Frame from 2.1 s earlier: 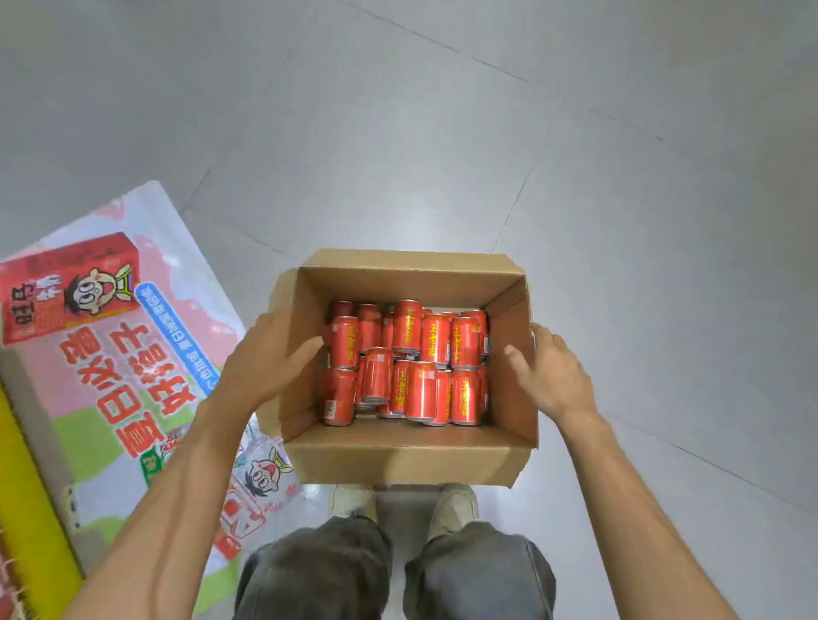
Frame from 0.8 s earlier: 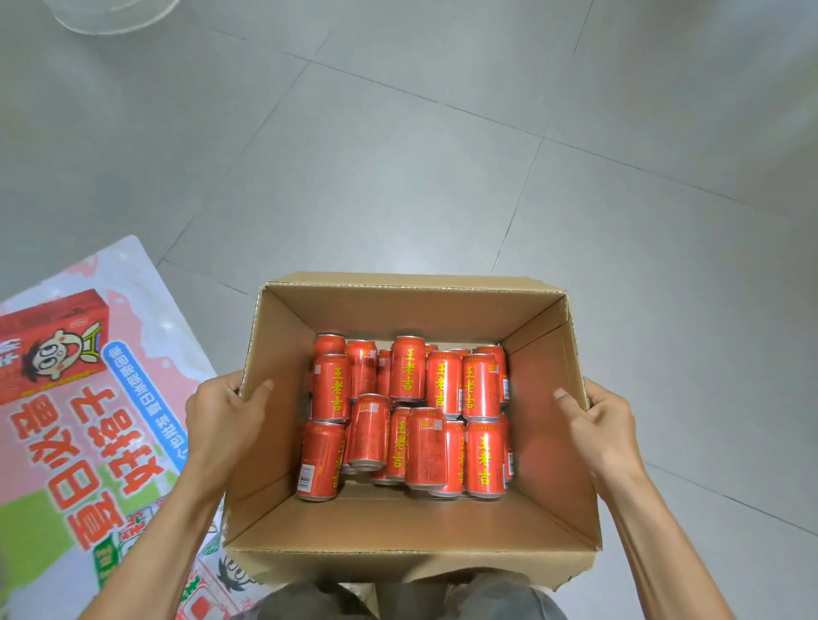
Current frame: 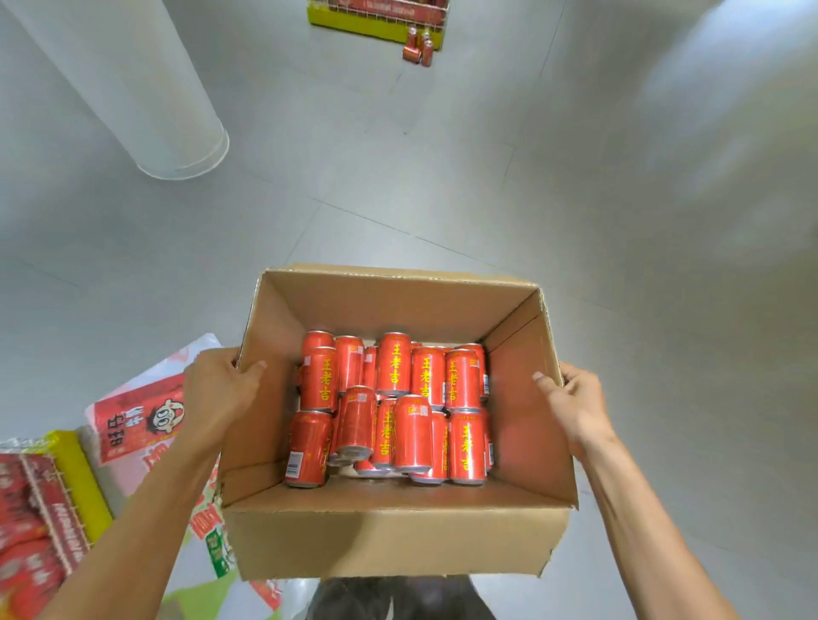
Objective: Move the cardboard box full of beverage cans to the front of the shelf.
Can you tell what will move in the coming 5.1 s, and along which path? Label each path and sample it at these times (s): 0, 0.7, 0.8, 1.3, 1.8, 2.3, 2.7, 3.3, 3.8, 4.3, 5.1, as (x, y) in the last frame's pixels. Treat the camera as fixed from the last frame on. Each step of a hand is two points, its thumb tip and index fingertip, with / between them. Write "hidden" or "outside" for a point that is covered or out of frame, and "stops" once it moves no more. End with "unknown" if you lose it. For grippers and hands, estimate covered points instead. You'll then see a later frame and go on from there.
open cardboard box: (399, 415) (403, 184) (400, 152) outside outside outside outside outside outside outside outside
left hand: (259, 361)/(245, 385) (277, 151)/(263, 165) (277, 123)/(263, 133) outside outside outside outside outside outside outside outside
right hand: (534, 374)/(534, 389) (515, 164)/(507, 163) (510, 134)/(501, 132) (465, 10)/(458, 6) outside outside outside outside outside outside (392, 11)/(392, 9)

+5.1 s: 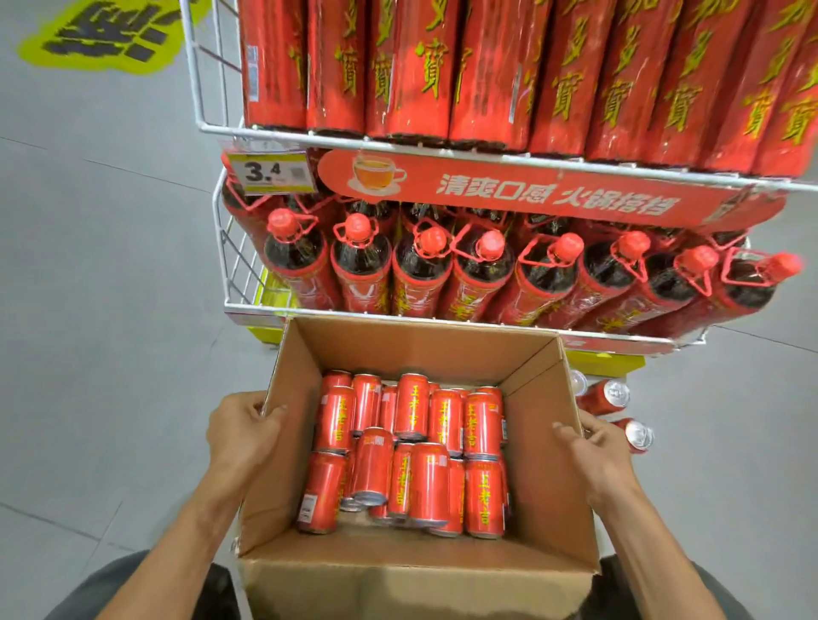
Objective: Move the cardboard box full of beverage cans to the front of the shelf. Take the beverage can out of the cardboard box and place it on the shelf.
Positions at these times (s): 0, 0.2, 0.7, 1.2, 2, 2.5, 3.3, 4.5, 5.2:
open cardboard box: (417, 463) (421, 443) (420, 436) (419, 428) stops
red beverage can: (336, 419) (336, 419) (336, 419) (336, 419) (350, 381) (358, 371) hidden hidden hidden
red beverage can: (482, 424) (482, 424) (482, 424) (482, 424) (482, 396) (484, 378) hidden hidden hidden
left hand: (283, 407)/(277, 424) (287, 389)/(280, 407) (289, 377)/(288, 389) (323, 357)/(304, 324) (360, 386)/(334, 389) (372, 369)/(344, 371) unknown
right hand: (552, 425)/(547, 412) (551, 406)/(546, 397) (550, 397)/(546, 386) (557, 370)/(572, 339) (467, 392)/(487, 395) (472, 372)/(500, 372) unknown

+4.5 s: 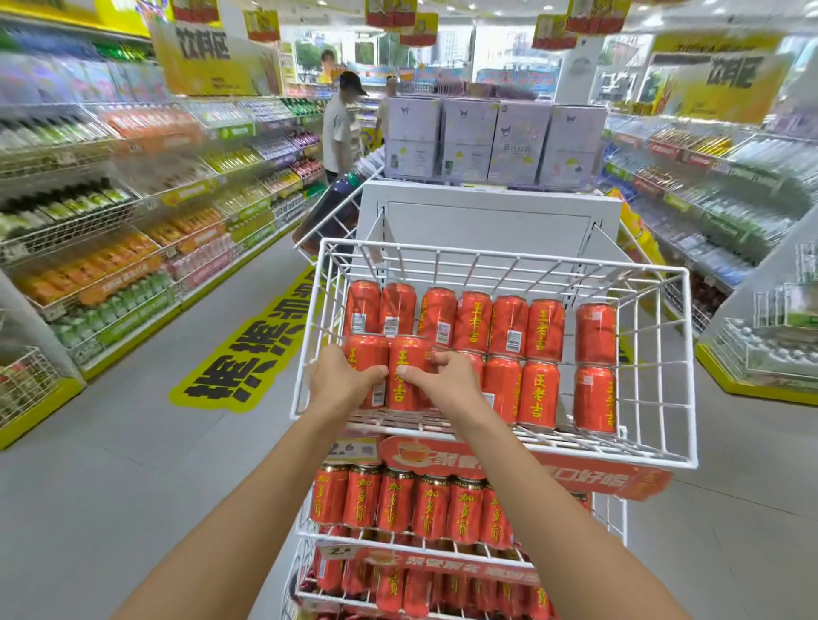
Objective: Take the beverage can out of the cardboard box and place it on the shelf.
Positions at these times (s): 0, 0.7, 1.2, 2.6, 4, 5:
left hand: (389, 365)/(361, 369) (383, 370)/(364, 370) (383, 370)/(368, 375) (403, 591)/(383, 522) outside outside
right hand: (398, 370)/(423, 360) (399, 374)/(423, 373) (397, 374)/(422, 379) (416, 581)/(447, 519) outside outside

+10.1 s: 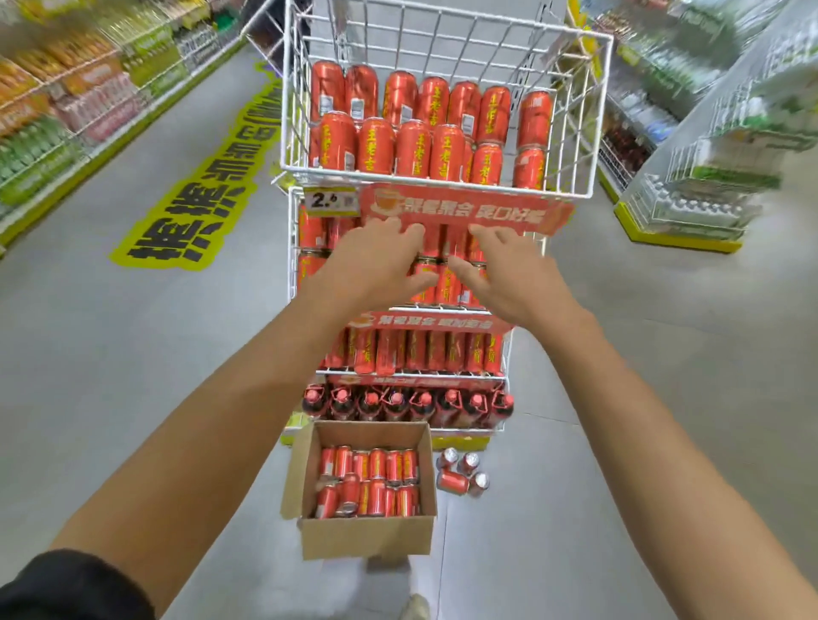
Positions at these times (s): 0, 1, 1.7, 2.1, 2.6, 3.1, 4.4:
red beverage can: (349, 492) (349, 492) (349, 493) (348, 495) (355, 487) (366, 442) (469, 136)
red beverage can: (377, 499) (377, 499) (374, 499) (375, 499) (375, 487) (393, 441) (507, 140)
left hand: (436, 274)/(413, 231) (366, 461)/(349, 457) (358, 480)/(347, 478) (358, 483)/(345, 476) (359, 485)/(354, 475) (369, 436)/(365, 421) (478, 127)/(463, 112)
right hand: (452, 256)/(475, 223) (375, 459)/(386, 443) (368, 480)/(380, 479) (368, 484)/(379, 487) (369, 470)/(380, 475) (395, 425)/(397, 419) (511, 113)/(508, 115)

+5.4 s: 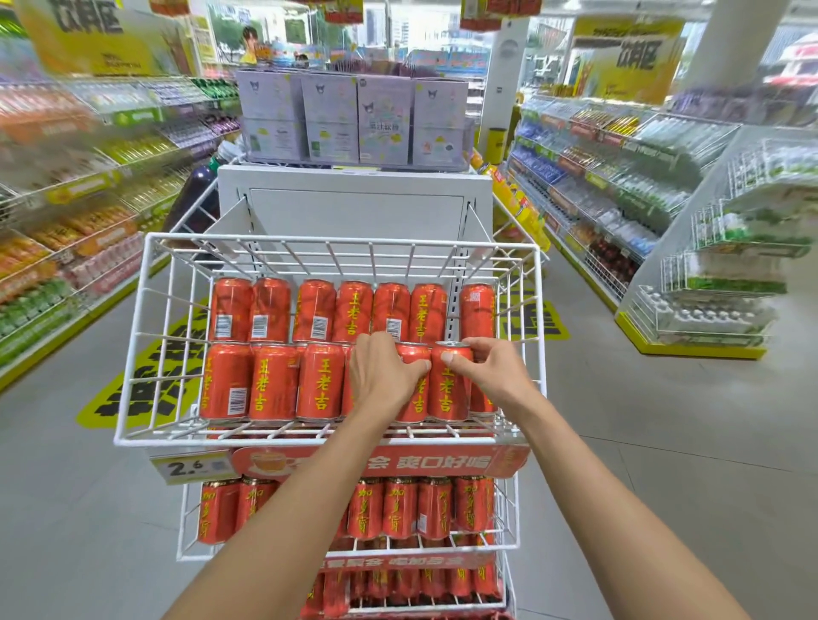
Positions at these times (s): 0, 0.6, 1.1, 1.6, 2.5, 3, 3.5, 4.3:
left hand: (433, 360)/(401, 364) (433, 359)/(409, 363) (430, 357)/(407, 363) (432, 355)/(411, 362) outside/(336, 542) outside outside outside
right hand: (441, 355)/(455, 348) (444, 350)/(465, 340) (465, 345)/(467, 346) (463, 343)/(476, 343) (416, 609)/(459, 530) outside outside outside

